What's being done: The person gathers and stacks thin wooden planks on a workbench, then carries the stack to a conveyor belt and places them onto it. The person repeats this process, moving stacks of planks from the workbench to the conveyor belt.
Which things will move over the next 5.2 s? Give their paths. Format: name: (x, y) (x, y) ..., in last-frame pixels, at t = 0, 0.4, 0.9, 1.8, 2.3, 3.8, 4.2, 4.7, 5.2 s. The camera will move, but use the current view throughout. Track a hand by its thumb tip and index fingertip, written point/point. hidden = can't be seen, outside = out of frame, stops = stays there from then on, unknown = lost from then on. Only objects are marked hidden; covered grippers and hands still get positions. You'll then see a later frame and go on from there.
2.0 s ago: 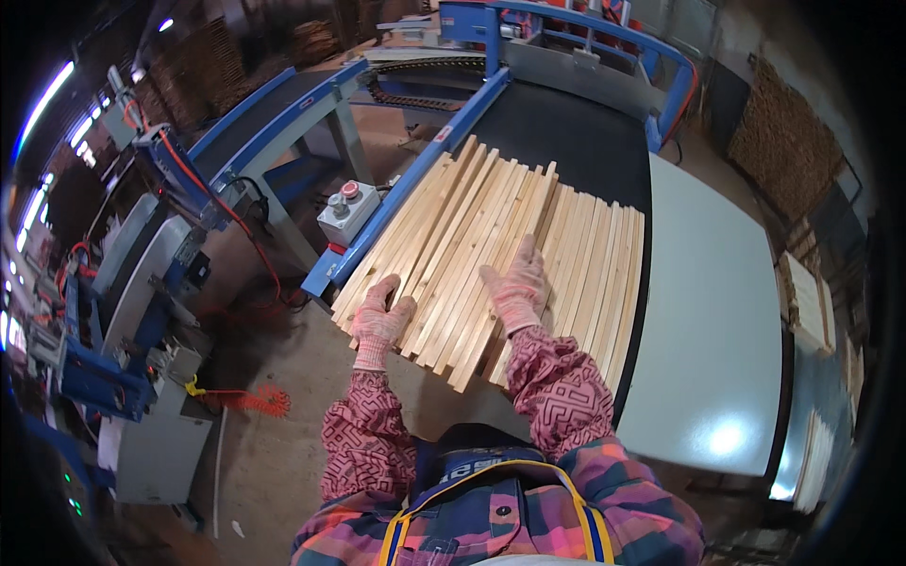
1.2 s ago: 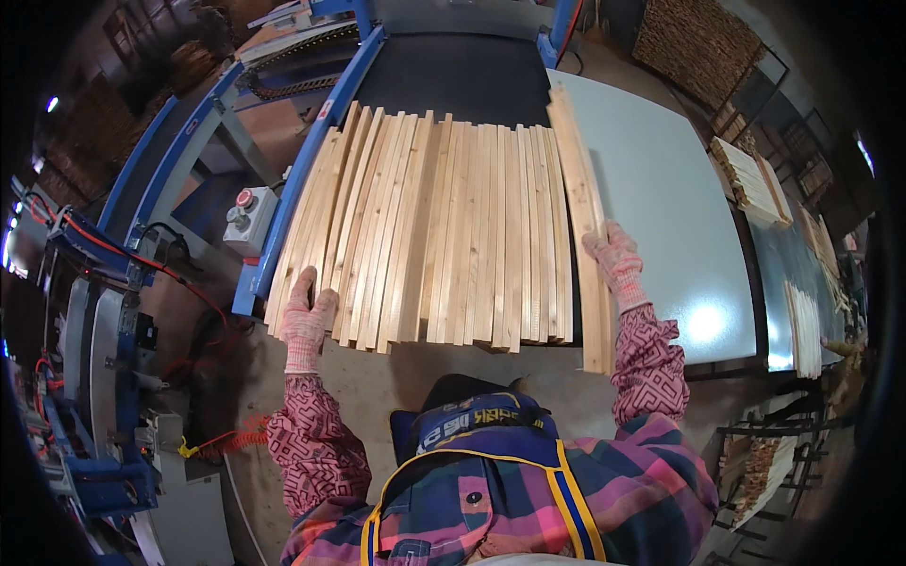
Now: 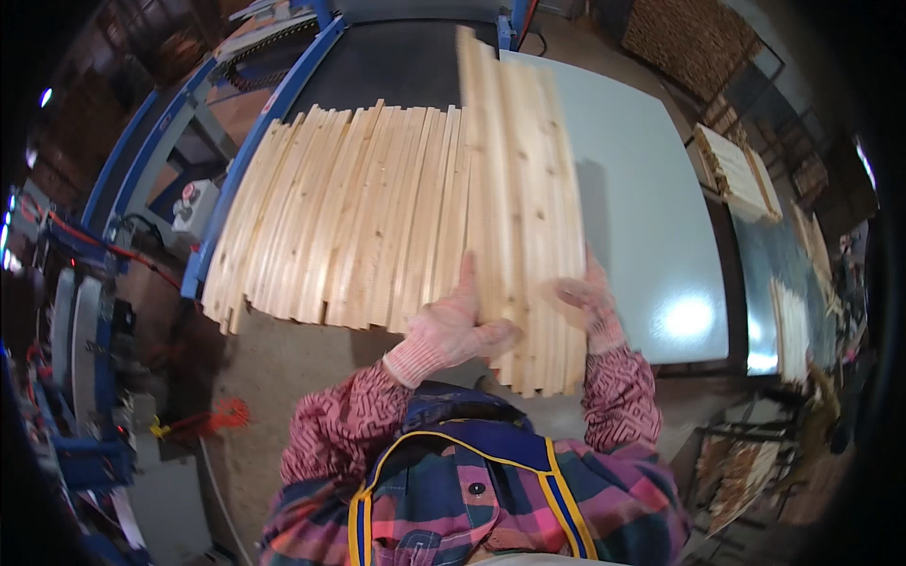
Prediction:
small bundle of wooden planks: (527, 219) (594, 256) (595, 246) stops
stack of thin wooden planks: hidden hidden hidden (796, 334) (796, 334) (793, 340) (766, 329) (782, 325) (809, 323)
left hand: (501, 323)/(459, 258) (566, 336)/(557, 310) (204, 201)/(193, 192) (405, 371)/(397, 354) (677, 436)/(674, 425) (770, 364)/(765, 355) (772, 337)/(762, 329) (776, 334)/(766, 321) (801, 344)/(793, 330)
right hand: (563, 275)/(569, 233) (611, 293)/(626, 288) (656, 325)/(656, 321) (558, 471)/(557, 473) (616, 463)/(610, 466) (781, 378)/(779, 379) (787, 374)/(783, 378) (788, 332)/(785, 342) (810, 335)/(807, 340)

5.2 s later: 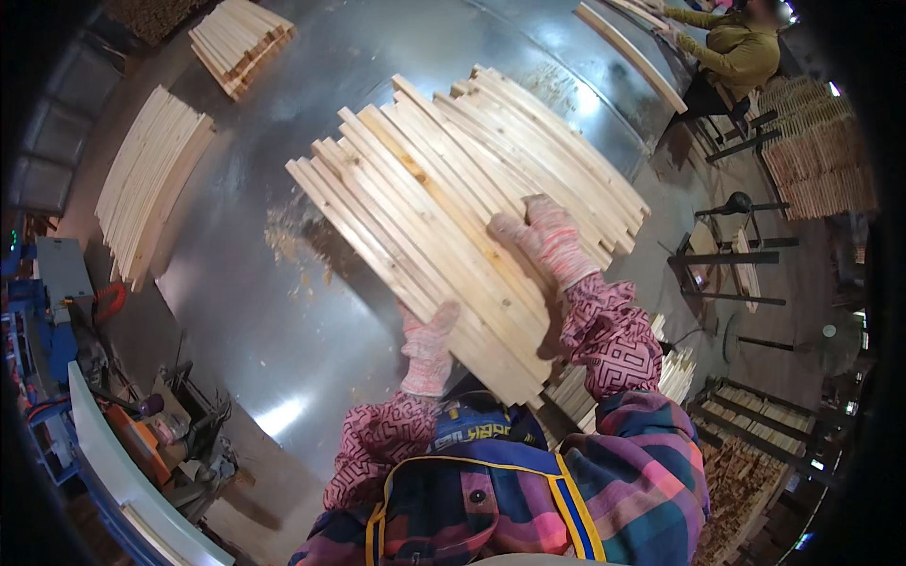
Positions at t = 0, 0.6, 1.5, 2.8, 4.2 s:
stack of thin wooden planks: (432, 233) (502, 182) (465, 238) (367, 487) (306, 549)
left hand: (455, 305)/(409, 278) (485, 250)/(443, 242) (385, 270)/(353, 257) (339, 483)/(333, 463) outside
right hand: (496, 223)/(525, 204) (593, 151)/(605, 158) (551, 211)/(563, 188) (465, 465)/(465, 433) (283, 528)/(234, 512)

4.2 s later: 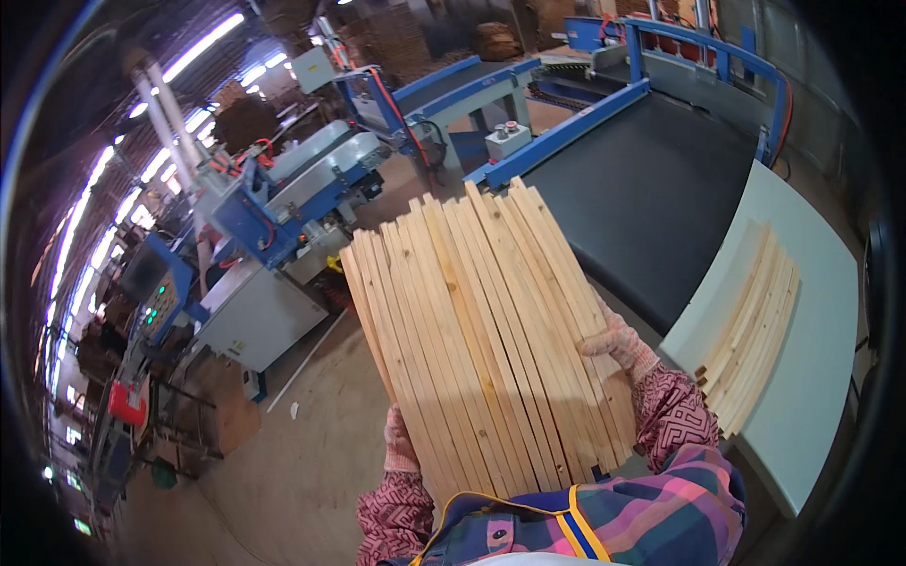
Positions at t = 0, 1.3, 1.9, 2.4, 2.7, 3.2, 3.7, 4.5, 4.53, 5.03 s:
small bundle of wooden planks: (750, 333) (750, 333) (750, 333) (750, 333) (750, 333) (750, 333) (775, 339) stops
stack of thin wooden planks: (481, 347) (602, 269) (613, 260) (616, 246) (689, 311) (620, 279) (629, 278) (682, 151) stops
left hand: (393, 400)/(417, 388) (519, 191)/(530, 173) (527, 190)/(536, 172) (557, 202)/(556, 185) (629, 282)/(621, 233) (657, 259)/(658, 224) (705, 280)/(712, 250) (541, 157)/(535, 140) (530, 154)/(525, 138) (527, 173)/(518, 152)
right hand: (586, 352)/(581, 285) (642, 238)/(666, 245) (588, 208)/(625, 206) (612, 203)/(644, 199) (702, 283)/(726, 260) (693, 292)/(718, 296) (734, 372)/(755, 366) (720, 365)/(735, 354) (718, 369)/(733, 359) (692, 342)/(704, 337)

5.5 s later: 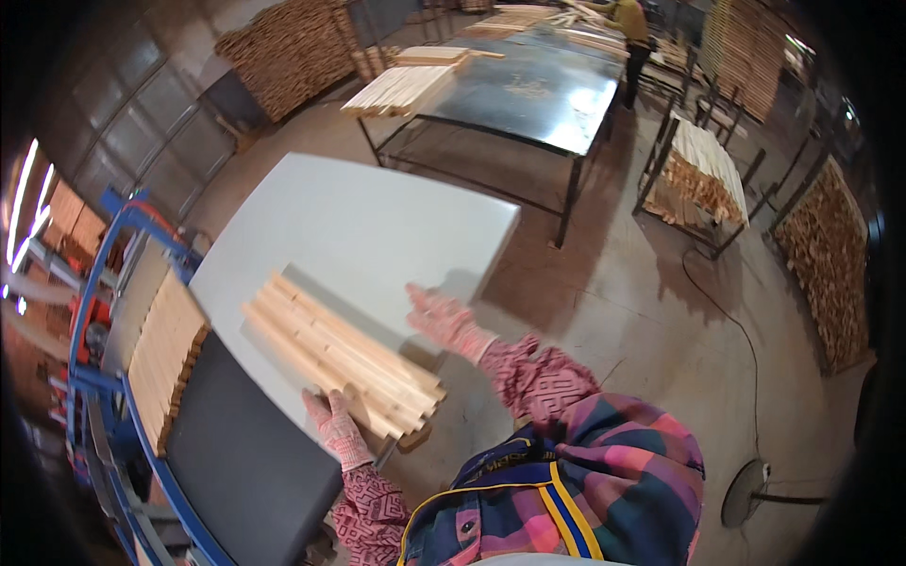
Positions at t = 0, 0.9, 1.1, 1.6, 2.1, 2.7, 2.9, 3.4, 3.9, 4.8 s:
small bundle of wooden planks: (344, 357) (347, 279) (344, 290) (301, 304) (301, 304) (301, 304) (301, 304) (301, 304) (301, 304) (337, 297)
left hand: (331, 393)/(299, 389) (362, 304)/(324, 302) (370, 305)/(333, 307) (341, 304)/(310, 295) (592, 220)/(586, 201) (551, 177)/(544, 175) (549, 176)/(541, 176) (606, 136)/(599, 135) (555, 158)/(544, 161) (403, 308)/(354, 330)
right hand: (404, 322)/(403, 290) (401, 274)/(391, 264) (404, 275)/(392, 267) (459, 303)/(446, 296) (626, 287)/(629, 285) (600, 217)/(601, 221) (602, 200)/(603, 204) (624, 156)/(622, 159) (582, 157)/(577, 160) (446, 213)/(429, 211)

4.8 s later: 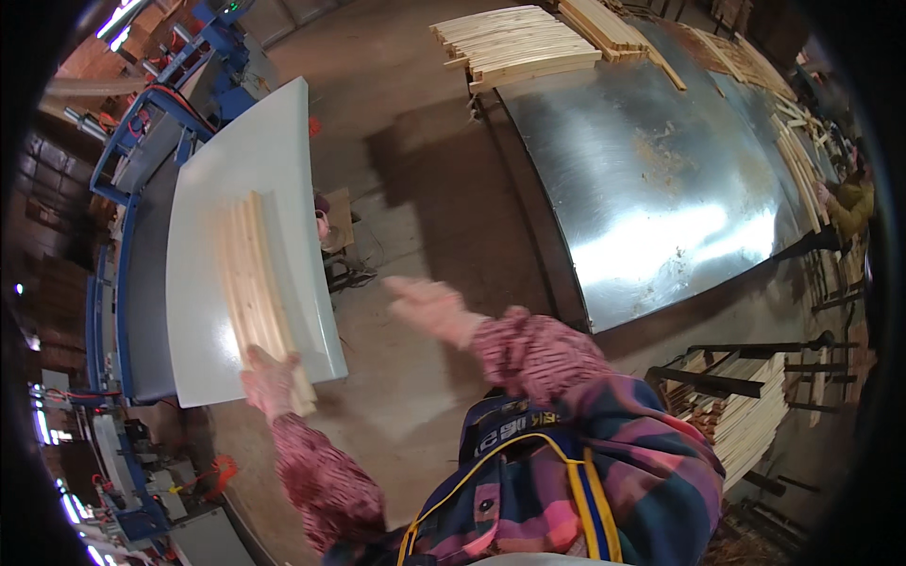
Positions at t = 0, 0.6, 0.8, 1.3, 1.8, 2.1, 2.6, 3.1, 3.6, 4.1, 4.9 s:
small bundle of wooden planks: (258, 300) (340, 321) (452, 266) (625, 249) (631, 260) stops
left hand: (296, 358)/(249, 345) (375, 383)/(341, 364) (489, 357)/(440, 327) (612, 324)/(586, 301) (582, 390)/(572, 379) (617, 446)/(610, 433) (676, 460)/(678, 430) (669, 458)/(667, 446) (670, 461)/(665, 452) (694, 458)/(695, 448) (691, 440)/(690, 415)
right hand: (402, 308)/(397, 281) (373, 350)/(367, 285) (494, 323)/(495, 254) (632, 280)/(635, 266) (662, 438)/(662, 437) (654, 506)/(655, 504) (713, 495)/(713, 494) (721, 468)/(719, 480) (722, 468)/(719, 480) (723, 479)/(726, 485) (730, 474)/(730, 479)

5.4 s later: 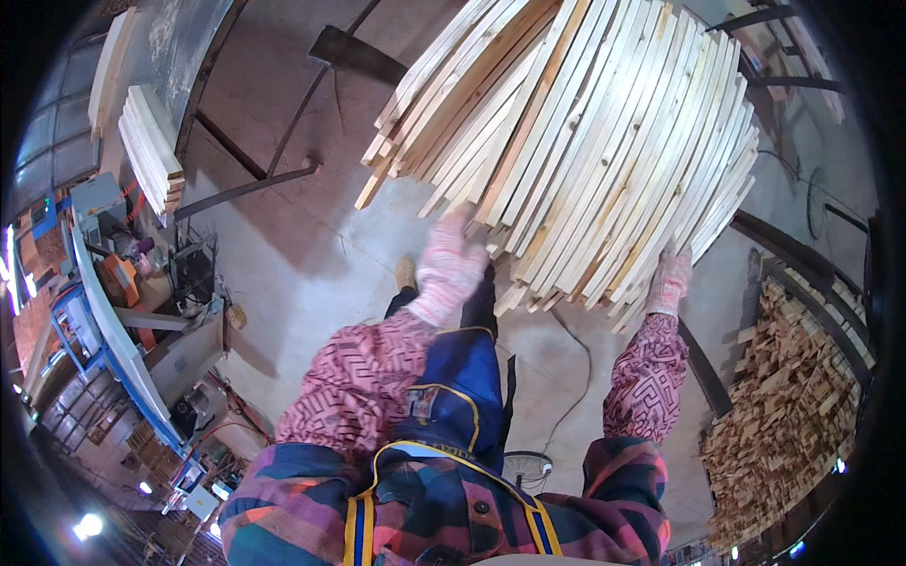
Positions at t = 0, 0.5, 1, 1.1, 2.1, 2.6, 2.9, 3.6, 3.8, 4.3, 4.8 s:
large bundle of pale wooden planks: (595, 156) (601, 165) (534, 243) (528, 246) (450, 297) (294, 225) (237, 231) (187, 259) (159, 258) (153, 272) (150, 246)
left hand: (479, 247)/(459, 206) (507, 103)/(514, 79) (432, 265)/(432, 238) (425, 268)/(434, 240) (326, 287)/(371, 280) (198, 326)/(222, 290) (186, 344)/(194, 310) (135, 330)/(132, 314) (133, 327)/(131, 310) (146, 343)/(128, 335) (134, 354)/(123, 331)
right hand: (668, 232)/(686, 240) (659, 234)/(681, 245) (569, 345)/(579, 335) (585, 350)/(581, 336) (512, 421)/(527, 401) (415, 371)/(439, 324) (310, 250)/(326, 212) (152, 212)/(152, 150) (161, 205)/(142, 149) (141, 265)/(134, 187) (141, 200)/(141, 163)

